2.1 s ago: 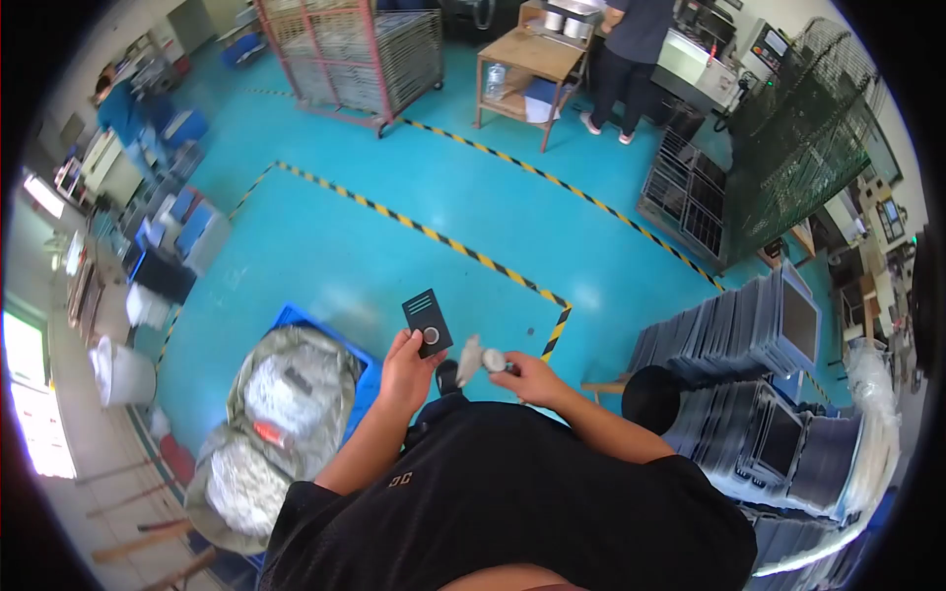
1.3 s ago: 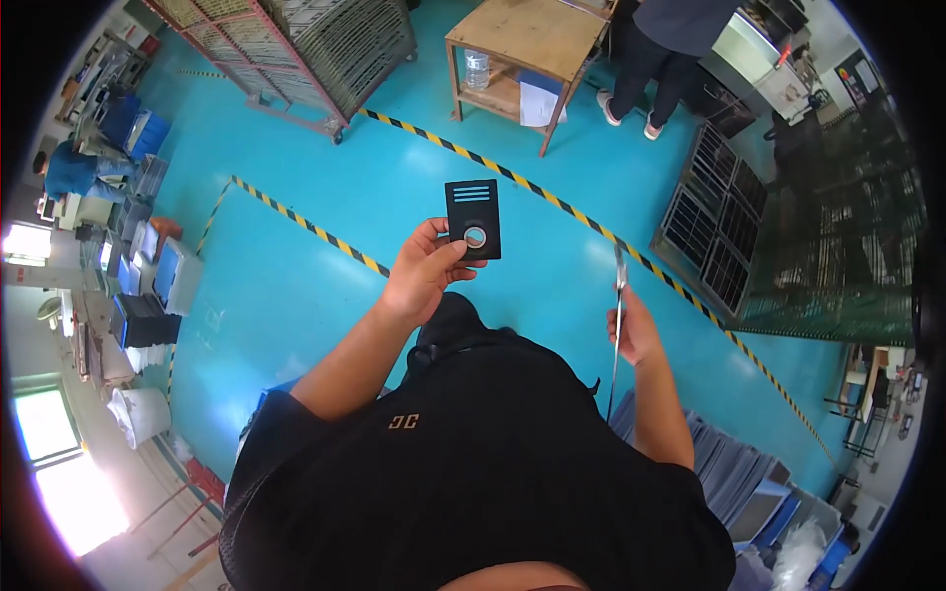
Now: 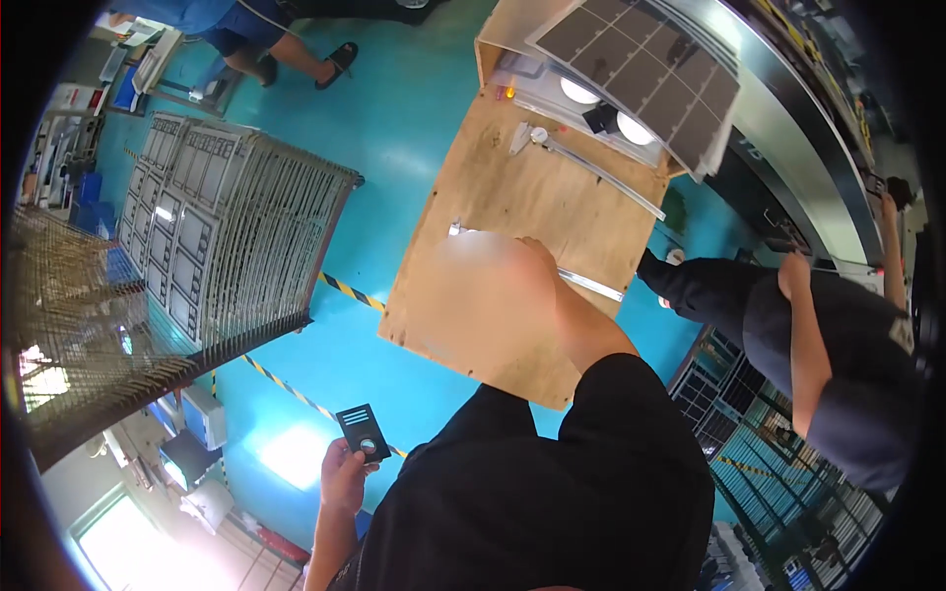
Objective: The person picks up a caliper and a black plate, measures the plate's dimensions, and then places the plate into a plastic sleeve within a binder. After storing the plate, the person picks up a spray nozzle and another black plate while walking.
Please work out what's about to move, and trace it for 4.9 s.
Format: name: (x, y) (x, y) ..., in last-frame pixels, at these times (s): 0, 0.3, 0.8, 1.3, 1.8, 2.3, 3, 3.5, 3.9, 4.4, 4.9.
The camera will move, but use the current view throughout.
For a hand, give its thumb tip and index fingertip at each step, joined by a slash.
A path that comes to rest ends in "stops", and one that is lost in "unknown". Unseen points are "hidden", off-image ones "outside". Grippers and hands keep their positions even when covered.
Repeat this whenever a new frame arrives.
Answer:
small black plate with slots and round hole: (364, 433) (363, 413) (354, 413) (347, 452) (307, 509) (301, 515) (311, 517) (315, 521) (320, 524) (325, 530) (372, 553)
steel dial caliper: (579, 161) (579, 161) (545, 170) (394, 410) (347, 497) (321, 527) (328, 533) (335, 535) (342, 535) (334, 531) (334, 523)
left hand: (361, 451)/(358, 439) (360, 428)/(358, 418) (345, 427)/(348, 421) (328, 456)/(336, 453) (299, 512)/(303, 510) (295, 518)/(299, 515) (307, 523)/(310, 515) (313, 527)/(315, 522) (317, 530)/(319, 525) (330, 539)/(331, 532) (378, 562)/(374, 559)
right hand: (507, 256)/(515, 250) (523, 230)/(531, 223) (534, 176)/(549, 176) (389, 413)/(399, 399) (343, 495)/(347, 487) (323, 524)/(323, 519) (330, 531)/(325, 520) (335, 533)/(333, 523) (343, 534)/(341, 524) (338, 532)/(331, 517) (339, 525)/(329, 509)

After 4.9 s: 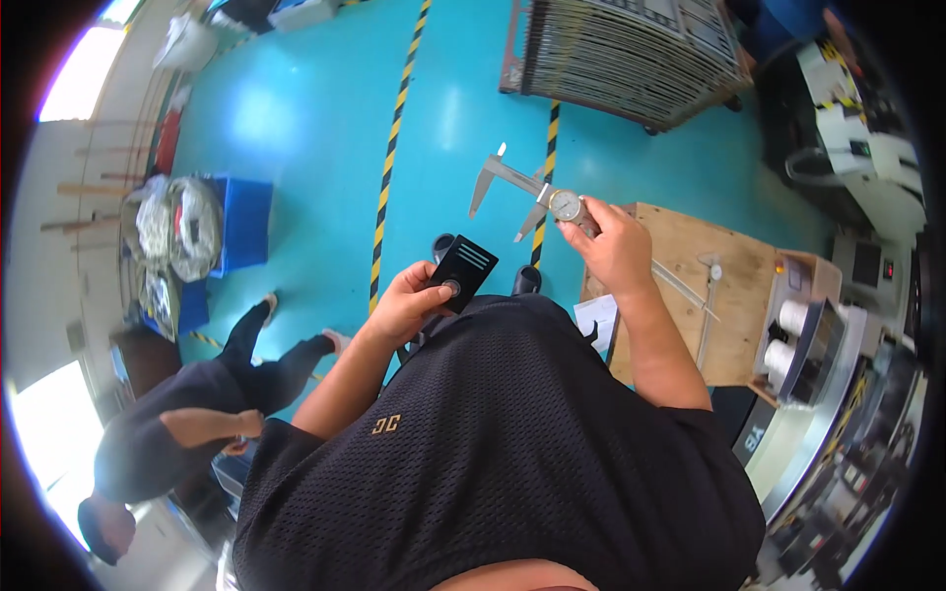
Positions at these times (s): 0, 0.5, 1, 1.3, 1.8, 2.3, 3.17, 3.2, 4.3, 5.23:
small black plate with slots and round hole: (461, 273) (329, 305) (218, 326) (193, 334) (150, 360) (139, 402) (121, 402) (121, 403) (110, 402) (101, 398)
steel dial caliper: (588, 223) (389, 195) (210, 242) (176, 280) (134, 325) (124, 376) (109, 386) (110, 386) (97, 377) (94, 382)
left hand: (446, 288)/(443, 279) (324, 320)/(322, 315) (219, 338)/(216, 328) (192, 345)/(193, 342) (151, 366)/(152, 367) (140, 407)/(143, 408) (121, 404)/(123, 403) (121, 404)/(123, 404) (111, 408)/(112, 406) (103, 404)/(104, 404)
right hand: (564, 224)/(582, 207) (374, 211)/(383, 181) (208, 257)/(208, 240) (177, 290)/(175, 278) (135, 331)/(135, 324) (127, 380)/(126, 375) (110, 390)/(109, 385) (111, 391)/(110, 386) (97, 381)/(99, 377) (95, 384)/(94, 382)

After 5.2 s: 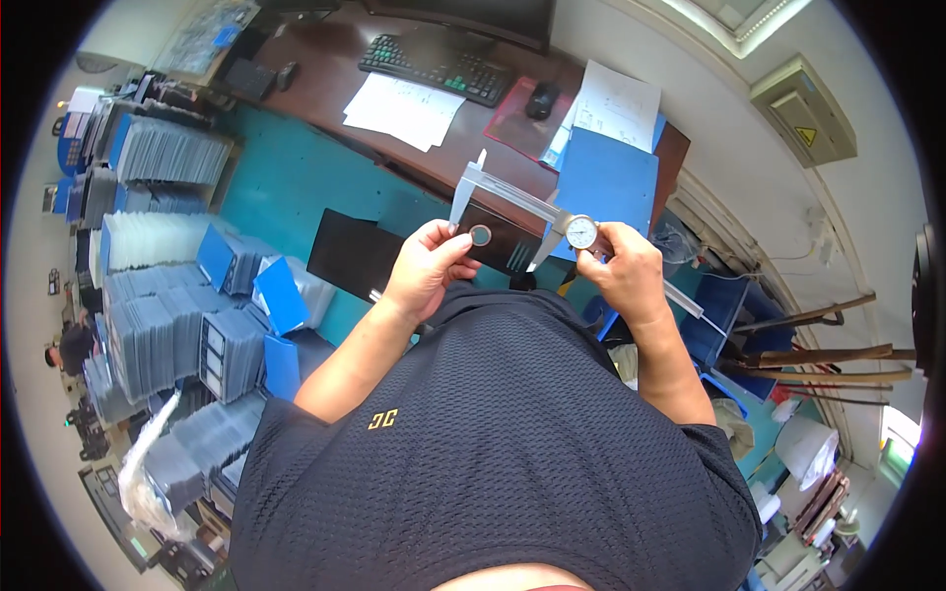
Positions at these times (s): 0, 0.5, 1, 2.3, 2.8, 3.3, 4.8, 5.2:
small black plate with slots and round hole: (498, 242) (497, 243) (497, 244) hidden (493, 249) hidden (489, 261) (488, 262)
steel dial caliper: (597, 244) (594, 250) (591, 253) (588, 255) (586, 257) (586, 258) (581, 270) (581, 269)
right hand: (589, 248)/(599, 233) (583, 257)/(595, 241) (579, 259)/(592, 240) (577, 261)/(589, 245) (576, 263)/(587, 248) (576, 263)/(588, 248) (568, 275)/(581, 254) (568, 274)/(581, 253)

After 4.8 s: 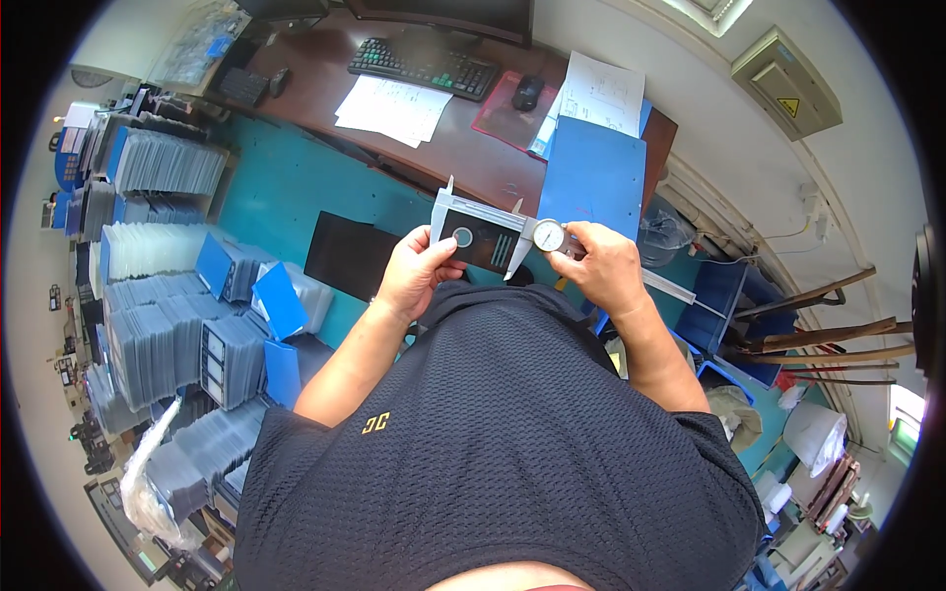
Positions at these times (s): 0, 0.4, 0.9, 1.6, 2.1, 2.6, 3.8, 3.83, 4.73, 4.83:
small black plate with slots and round hole: (479, 241) (478, 242) (479, 234) (475, 232) (470, 243) (403, 310) (317, 578) (313, 579) outside outside
steel dial caliper: (571, 245) (570, 244) (570, 235) (567, 235) (559, 241) (511, 238) (327, 502) (321, 504) (364, 574) (366, 578)
left hand: (451, 239)/(451, 237) (452, 240)/(453, 235) (451, 236)/(450, 232) (452, 234)/(451, 230) (464, 253)/(465, 249) (395, 320)/(394, 309) (312, 578)/(306, 570) (308, 579)/(304, 571) outside outside
right hand: (557, 250)/(570, 229) (557, 249)/(570, 228) (556, 240)/(569, 221) (555, 240)/(568, 221) (545, 246)/(559, 230) (494, 252)/(508, 233) (329, 507)/(335, 496) (324, 508)/(330, 497) (365, 572)/(364, 565) (367, 575)/(366, 568)

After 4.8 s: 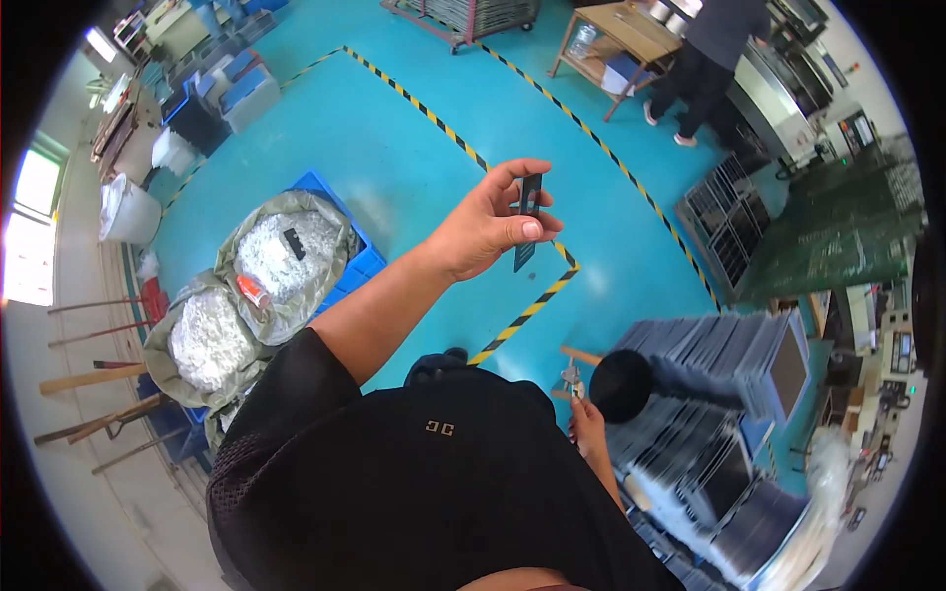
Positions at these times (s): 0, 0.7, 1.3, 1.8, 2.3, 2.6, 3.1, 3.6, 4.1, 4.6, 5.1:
small black plate with slots and round hole: (528, 220) (592, 145) (587, 52) (575, 24) outside outside outside (544, 6) (629, 63) (713, 154) (779, 211)
steel dial caliper: (578, 400) (669, 174) (635, 54) (633, 31) (640, 22) (641, 21) (644, 22) (644, 22) (644, 22) (644, 22) hidden
left hand: (543, 228)/(544, 167) (630, 97)/(632, 108) (617, 23)/(620, 31) (585, 9)/(585, 15) (584, 4)/(581, 8) (583, 2)/(581, 6) (577, 4)/(575, 8) outside (659, 52)/(657, 65) (742, 123)/(735, 138) (803, 187)/(815, 202)
right hand: (575, 398)/(571, 409) (668, 163)/(663, 174) (655, 59)/(654, 66) (649, 40)/(655, 47) (651, 26)/(656, 32) (648, 27)/(654, 27) (637, 24)/(638, 24) (612, 43)/(613, 47) (656, 52)/(660, 57) (733, 141)/(728, 142) (795, 200)/(789, 200)

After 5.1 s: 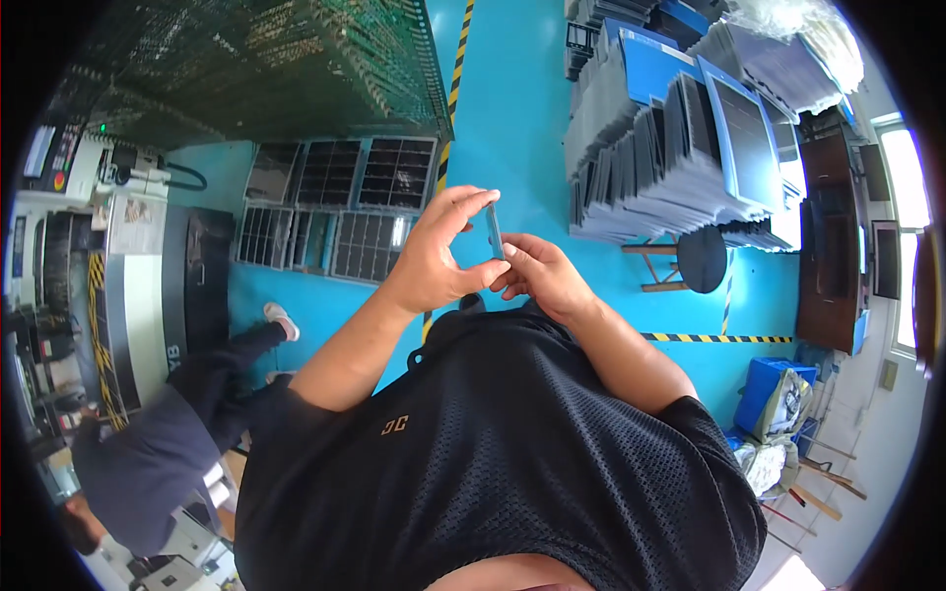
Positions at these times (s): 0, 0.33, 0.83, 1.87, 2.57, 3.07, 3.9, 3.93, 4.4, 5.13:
small black plate with slots and round hole: (494, 235) (493, 81) (515, 22) outside (275, 21) (275, 21) (275, 21) (275, 21) (275, 21) hidden
clear sheet of black plates with one empty corner: hidden hidden (310, 13) (310, 13) (310, 13) (310, 13) (307, 12) (308, 10) (304, 4) (290, 7)
left hand: (499, 266)/(497, 195) (509, 76)/(505, 29) outside outside outside outside outside outside outside outside
right hand: (510, 245)/(494, 246) (552, 144)/(549, 143) outside outside outside outside outside outside outside outside

